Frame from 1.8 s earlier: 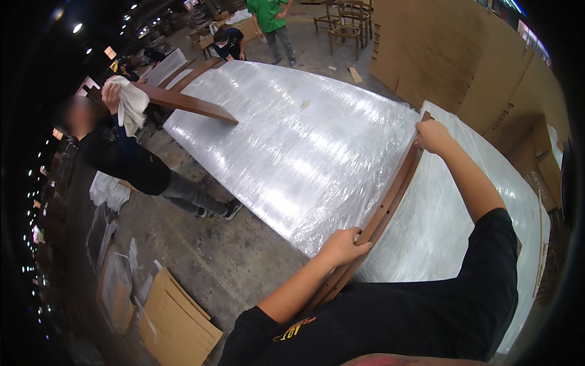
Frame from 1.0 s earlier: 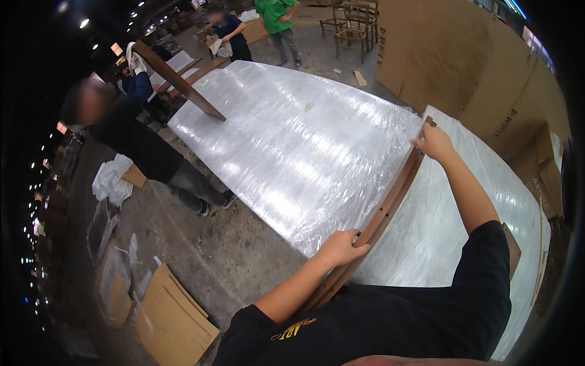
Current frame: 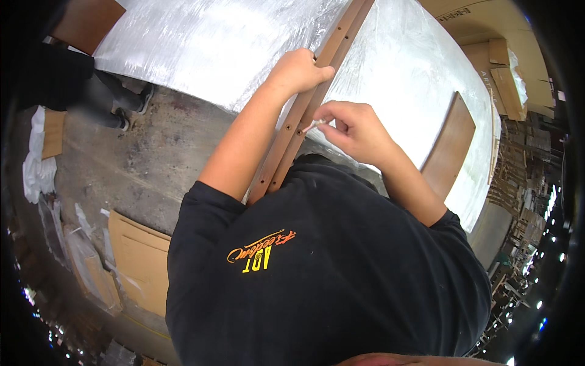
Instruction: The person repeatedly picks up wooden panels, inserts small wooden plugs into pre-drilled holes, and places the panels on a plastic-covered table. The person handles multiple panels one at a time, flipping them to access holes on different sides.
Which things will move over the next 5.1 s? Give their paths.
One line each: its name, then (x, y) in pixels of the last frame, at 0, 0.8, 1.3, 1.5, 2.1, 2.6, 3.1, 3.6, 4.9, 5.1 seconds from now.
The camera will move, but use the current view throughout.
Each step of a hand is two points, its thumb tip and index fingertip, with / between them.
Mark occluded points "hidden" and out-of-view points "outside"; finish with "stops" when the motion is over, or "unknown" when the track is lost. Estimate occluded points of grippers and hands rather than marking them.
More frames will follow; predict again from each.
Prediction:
brown wooden panel: (309, 90) (318, 82) (320, 80) (318, 82) (317, 83) (317, 82) (318, 84) (318, 82) (325, 63) (324, 60)
brown wooden panel: (319, 94) (328, 86) (330, 83) (329, 85) (327, 86) (327, 85) (328, 86) (330, 81) (336, 65) (335, 64)
thin wooden stick: (312, 126) (309, 131) hidden hidden hidden hidden hidden (300, 128) hidden hidden
left hand: (327, 77)/(311, 72) (338, 72)/(324, 68) (339, 71)/(324, 65) (339, 72)/(324, 68) (338, 73)/(324, 69) (337, 72)/(321, 67) (340, 75)/(324, 71) (340, 74)/(323, 70) (329, 72)/(312, 66) (329, 71)/(312, 68)
right hand: (325, 128)/(319, 119) (312, 133)/(328, 129) (314, 133)/(319, 126) (318, 129)/(332, 123) (303, 134)/(329, 130) (320, 131)/(325, 124) (331, 130)/(335, 126) (311, 129)/(308, 123) (292, 129)/(311, 122) (287, 134)/(301, 123)

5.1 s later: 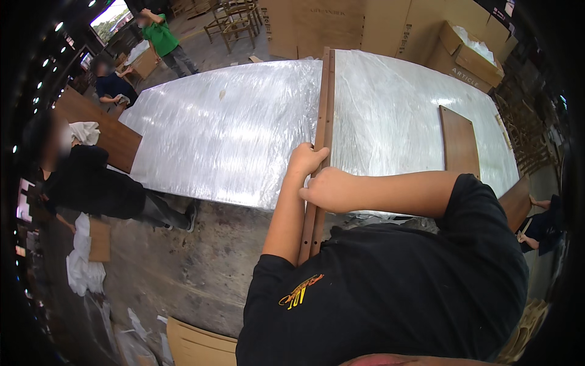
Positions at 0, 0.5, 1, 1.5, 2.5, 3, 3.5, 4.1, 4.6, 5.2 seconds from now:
brown wooden panel: (320, 145) (320, 143) (320, 145) (332, 159) (338, 170) (303, 168) (243, 160) (223, 147) (226, 143) (209, 149)
brown wooden panel: (328, 144) (328, 144) (327, 145) (347, 150) (384, 161) (350, 128) (284, 157) (267, 142) stops
thin wooden stick: hidden hidden hidden (359, 133) (379, 122) (353, 138) (293, 147) (295, 157) stops
short tan wooden plug: hidden hidden hidden hidden (274, 229) (234, 229) (205, 214) (250, 177) (260, 165) (270, 152)
left hand: (326, 151)/(315, 154) (326, 152)/(314, 153) (326, 151)/(317, 156) (309, 187)/(309, 189) (278, 228)/(281, 234) (237, 225)/(238, 233) (204, 211)/(206, 215) (242, 162)/(253, 164) (254, 154)/(251, 156) (225, 180)/(213, 163)
right hand: (309, 203)/(316, 193) (316, 203)/(313, 197) (306, 171)/(307, 168) (361, 137)/(358, 143) (382, 123)/(379, 128) (356, 139)/(353, 146) (297, 148)/(296, 154) (257, 179)/(257, 174) (265, 171)/(265, 169) (269, 155)/(272, 155)

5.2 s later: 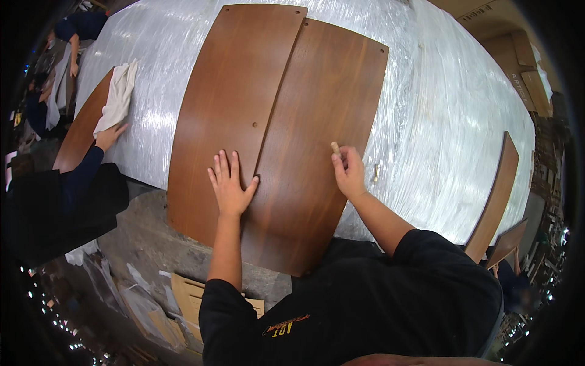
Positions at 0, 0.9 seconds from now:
short tan wooden plug: (335, 148) (298, 37)
left hand: (256, 179)/(234, 152) (251, 156)/(222, 136)
right hand: (334, 155)/(338, 153) (303, 40)/(304, 36)

